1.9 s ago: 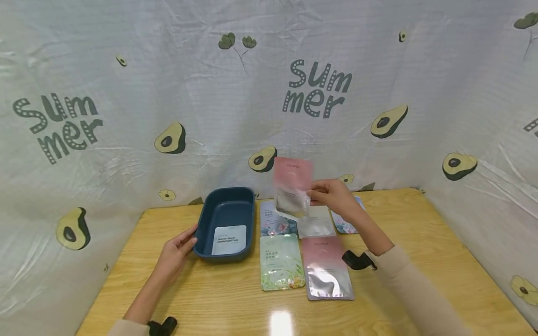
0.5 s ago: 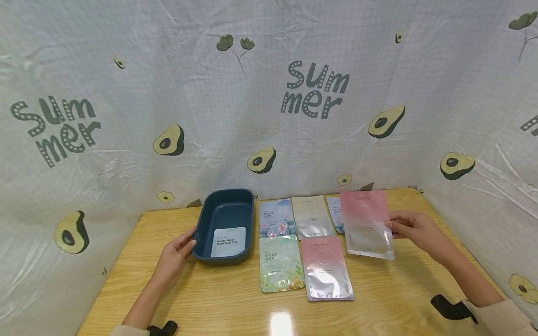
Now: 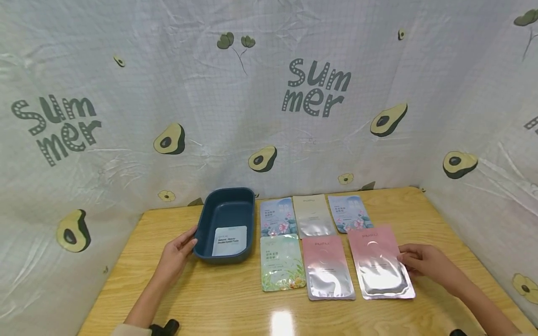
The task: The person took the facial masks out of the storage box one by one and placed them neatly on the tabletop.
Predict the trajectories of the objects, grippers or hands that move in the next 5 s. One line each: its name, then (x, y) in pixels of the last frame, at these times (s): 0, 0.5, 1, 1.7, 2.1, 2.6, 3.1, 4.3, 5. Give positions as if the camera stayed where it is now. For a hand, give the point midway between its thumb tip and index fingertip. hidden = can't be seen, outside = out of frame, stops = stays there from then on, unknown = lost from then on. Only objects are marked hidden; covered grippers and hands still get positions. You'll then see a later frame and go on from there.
right hand: (391, 255) (387, 260) (386, 256) (375, 230) (334, 220) (295, 215) (254, 205) (218, 219) (217, 226)

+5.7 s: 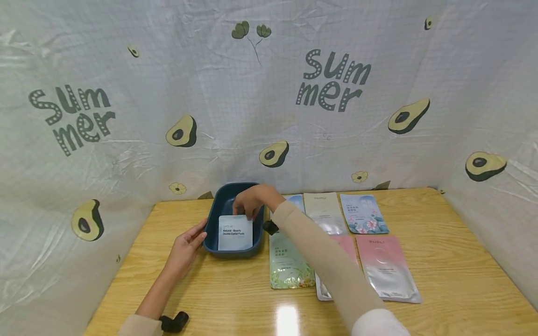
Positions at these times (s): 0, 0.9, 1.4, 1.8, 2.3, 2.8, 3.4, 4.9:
small pale blue packet with black text: (235, 233) (227, 229) (228, 228) (228, 227) (231, 210) (258, 213) (290, 266) (294, 320)
right hand: (238, 220) (232, 212) (235, 217) (229, 214) (240, 199) (268, 197) (292, 236) (302, 293)

